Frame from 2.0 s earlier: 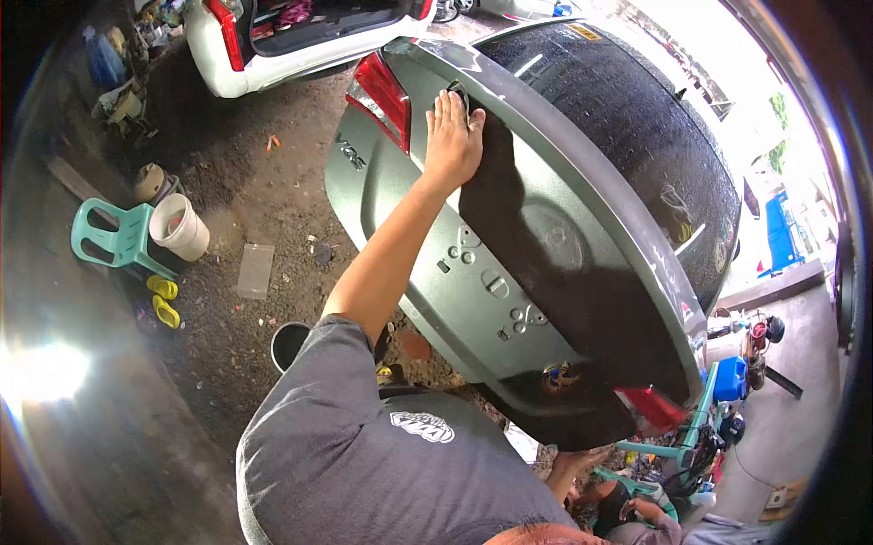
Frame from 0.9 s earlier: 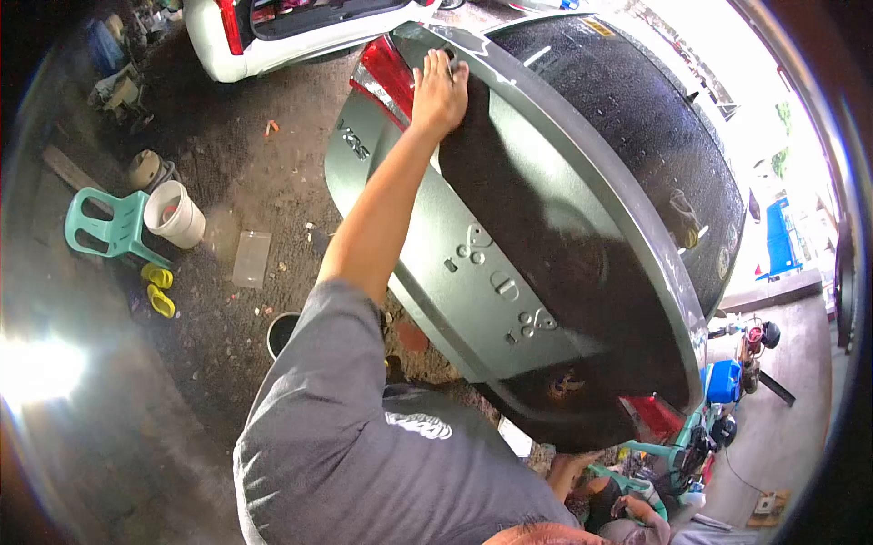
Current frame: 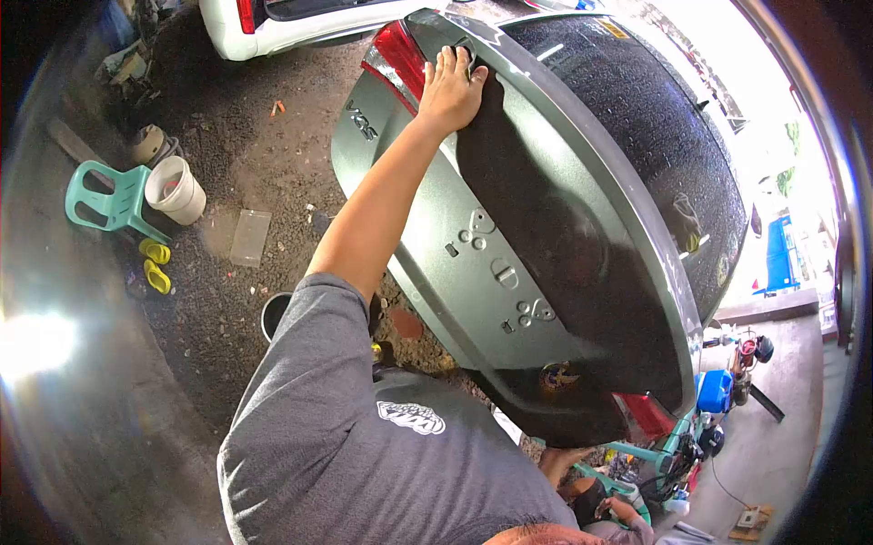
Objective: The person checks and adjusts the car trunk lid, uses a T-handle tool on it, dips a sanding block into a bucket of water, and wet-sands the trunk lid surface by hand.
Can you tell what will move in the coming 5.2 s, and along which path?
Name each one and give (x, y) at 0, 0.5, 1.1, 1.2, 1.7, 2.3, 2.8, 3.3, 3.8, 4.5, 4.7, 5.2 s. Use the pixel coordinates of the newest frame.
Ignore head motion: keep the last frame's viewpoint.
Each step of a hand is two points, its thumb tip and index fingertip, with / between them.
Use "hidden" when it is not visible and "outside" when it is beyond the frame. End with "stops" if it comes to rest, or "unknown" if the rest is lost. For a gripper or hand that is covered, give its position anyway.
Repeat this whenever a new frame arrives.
dark sanding block: (460, 63) (457, 82) (450, 68) (458, 93) (455, 65) (449, 60) (445, 90) (451, 89) (441, 52) (425, 36) (436, 59) (454, 47)
gray car trunk lid: (532, 243) hidden hidden hidden hidden hidden hidden hidden (517, 248) (543, 260) (550, 267) (551, 270)
left hand: (482, 71)/(455, 50) (478, 94)/(457, 73) (468, 86)/(448, 61) (469, 106)/(451, 78) (474, 81)/(446, 56) (460, 77)/(441, 56) (459, 110)/(452, 86) (465, 93)/(447, 75) (459, 62)/(441, 54) (436, 60)/(430, 43) (448, 76)/(439, 52) (467, 65)/(447, 44)

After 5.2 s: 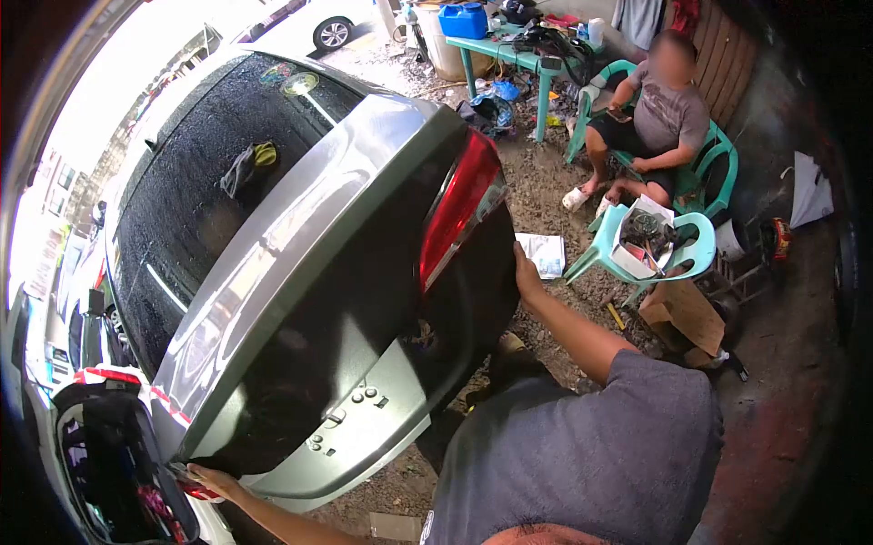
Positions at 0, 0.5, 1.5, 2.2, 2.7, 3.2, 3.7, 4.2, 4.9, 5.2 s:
dark sanding block: (184, 471) (200, 473) (193, 466) (200, 476) (220, 475) (194, 477) (193, 469) (182, 475) stops
left hand: (192, 466)/(184, 469) (207, 466)/(196, 466) (199, 458)/(187, 460) (211, 475)/(198, 472) (230, 472)/(212, 473) (199, 469)/(191, 472) (197, 463)/(191, 468) (187, 468)/(181, 471) (185, 474)/(177, 473) (192, 476)/(185, 475)

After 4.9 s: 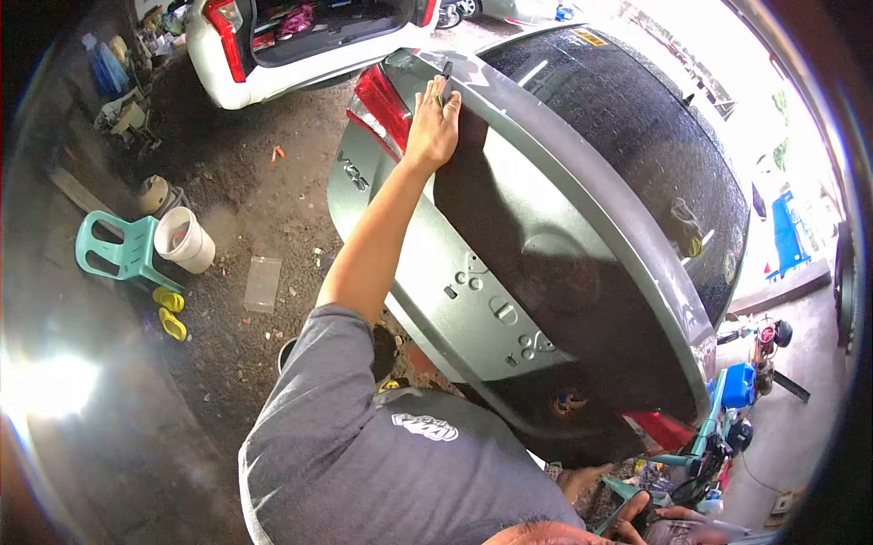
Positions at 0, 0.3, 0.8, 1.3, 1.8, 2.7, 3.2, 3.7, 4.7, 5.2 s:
dark sanding block: (442, 84) (434, 88) (422, 103) (428, 92) (457, 124) (444, 104) (444, 145) (421, 124) (417, 125) (416, 136)
gray car trunk lid: (531, 274) (531, 276) (529, 276) (528, 277) (526, 278) (521, 274) (517, 281) (513, 289) (561, 306) (540, 298)
left hand: (454, 100)/(438, 81) (442, 106)/(430, 90) (433, 106)/(419, 96) (441, 101)/(426, 90) (472, 139)/(449, 112) (463, 119)/(439, 99) (452, 160)/(437, 132) (428, 144)/(426, 117) (429, 135)/(417, 113) (406, 143)/(401, 124)

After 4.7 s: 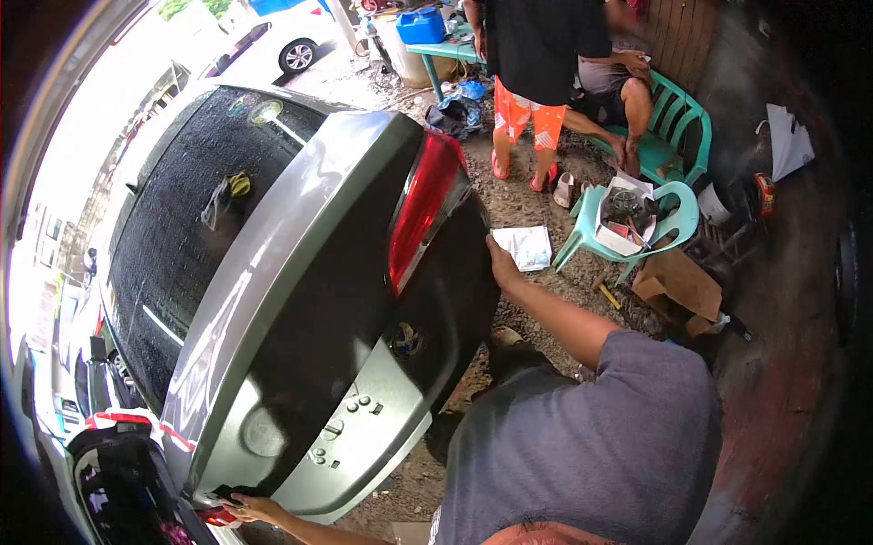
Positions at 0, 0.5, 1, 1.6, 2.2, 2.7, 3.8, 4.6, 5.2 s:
dark sanding block: (226, 500) (234, 504) (242, 507) (225, 509) (246, 499) (274, 474) (239, 486) (242, 489) (274, 479)
gray car trunk lid: (321, 361) (316, 379) (295, 420) (295, 426) (297, 442) (300, 451) (311, 421) (313, 423) (314, 430)
left hand: (229, 494)/(219, 498) (241, 505)/(231, 505) (245, 500)/(233, 503) (232, 503)/(220, 504) (248, 485)/(230, 502) (291, 461)/(262, 464) (247, 467)/(232, 481) (246, 472)/(232, 484) (290, 458)/(263, 473)
right hand: (489, 236)/(475, 245) (488, 236)/(475, 245) (482, 236)/(466, 239) (484, 235)/(466, 242) (481, 238)/(462, 246) (467, 229)/(447, 242) (478, 219)/(458, 230) stops

